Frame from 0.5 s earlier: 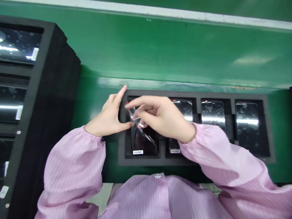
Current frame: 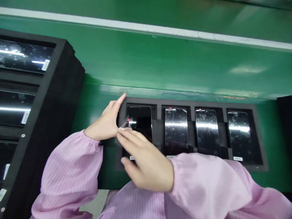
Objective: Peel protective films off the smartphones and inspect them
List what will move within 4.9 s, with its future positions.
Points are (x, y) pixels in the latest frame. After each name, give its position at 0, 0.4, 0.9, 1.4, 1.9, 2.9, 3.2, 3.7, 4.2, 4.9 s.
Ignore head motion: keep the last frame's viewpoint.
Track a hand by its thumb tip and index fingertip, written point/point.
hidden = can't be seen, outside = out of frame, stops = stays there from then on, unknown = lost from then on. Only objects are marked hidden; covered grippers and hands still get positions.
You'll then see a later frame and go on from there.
clear protective film with red tab: (132, 131) (141, 134) (126, 130) stops
clear protective film with red tab: (176, 132) (176, 132) (176, 132) (164, 135) (171, 137) (176, 137) (178, 137) (178, 137) (175, 136) (164, 133)
left hand: (132, 129)/(125, 94) (131, 127)/(125, 93) (118, 111)/(119, 99) (113, 110)/(117, 99) (114, 110)/(116, 99) (142, 133)/(153, 129) (143, 139)/(153, 139) (144, 137)/(153, 138) (133, 127)/(149, 121) (145, 140)/(157, 136)
right hand: (125, 154)/(115, 135) (147, 138)/(135, 118) (167, 113)/(166, 108) (167, 114)/(165, 118) (179, 114)/(181, 115) (179, 111)/(182, 113) (177, 111)/(181, 112) (177, 110)/(181, 112) (175, 111)/(177, 110) (170, 114)/(160, 104)

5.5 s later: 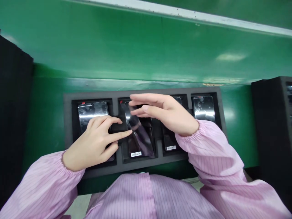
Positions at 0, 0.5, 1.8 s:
clear protective film with red tab: (174, 131) (174, 131) (164, 127)
left hand: (115, 138)/(131, 133) (99, 123)/(106, 107) (63, 100)/(58, 84)
right hand: (141, 109)/(128, 100) (179, 97)/(171, 94) (176, 105)/(176, 107)

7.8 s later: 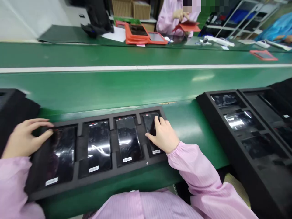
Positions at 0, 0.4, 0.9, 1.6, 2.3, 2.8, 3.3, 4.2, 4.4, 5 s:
black foam tray with four slots: (109, 145) (118, 134) (120, 135) stops
black smartphone: (61, 155) (69, 147) (65, 148) (67, 149) (64, 149) (58, 152) (54, 152) (22, 163) stops
black smartphone: (99, 147) (99, 147) (99, 147) (99, 147) (96, 131) (102, 138) stops
black smartphone: (128, 140) (128, 140) (128, 140) (130, 129) (133, 131) stops
black smartphone: (155, 134) (156, 122) (159, 124) (156, 124) stops
clear protective film with red tab: (61, 155) (68, 148) (62, 150) hidden hidden hidden hidden hidden hidden hidden
left hand: (52, 126)/(52, 126) (60, 124)/(64, 121) (76, 136)/(70, 133) (57, 141)/(59, 133) (99, 133)/(94, 127) (77, 141)/(73, 130) (65, 139)/(62, 127) (89, 127)/(84, 106) (102, 123)/(101, 109) (48, 117)/(42, 118)
right hand: (147, 133)/(154, 118) (150, 121)/(157, 107) (165, 114)/(160, 109) (128, 125)/(136, 110) (160, 110)/(163, 101) unknown

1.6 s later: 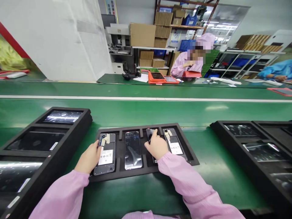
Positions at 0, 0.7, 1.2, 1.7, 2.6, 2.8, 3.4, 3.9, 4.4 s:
black smartphone: (133, 150) (130, 142) (131, 148) stops
left hand: (102, 146)/(101, 141) (130, 143)/(125, 139) (116, 147)/(113, 139) (106, 145)/(104, 136) (122, 139)/(121, 123) (130, 137)/(129, 127) (99, 128)/(92, 129) (101, 129)/(103, 132) (101, 130)/(102, 131)
right hand: (151, 141)/(157, 130) (176, 132)/(178, 125) unknown

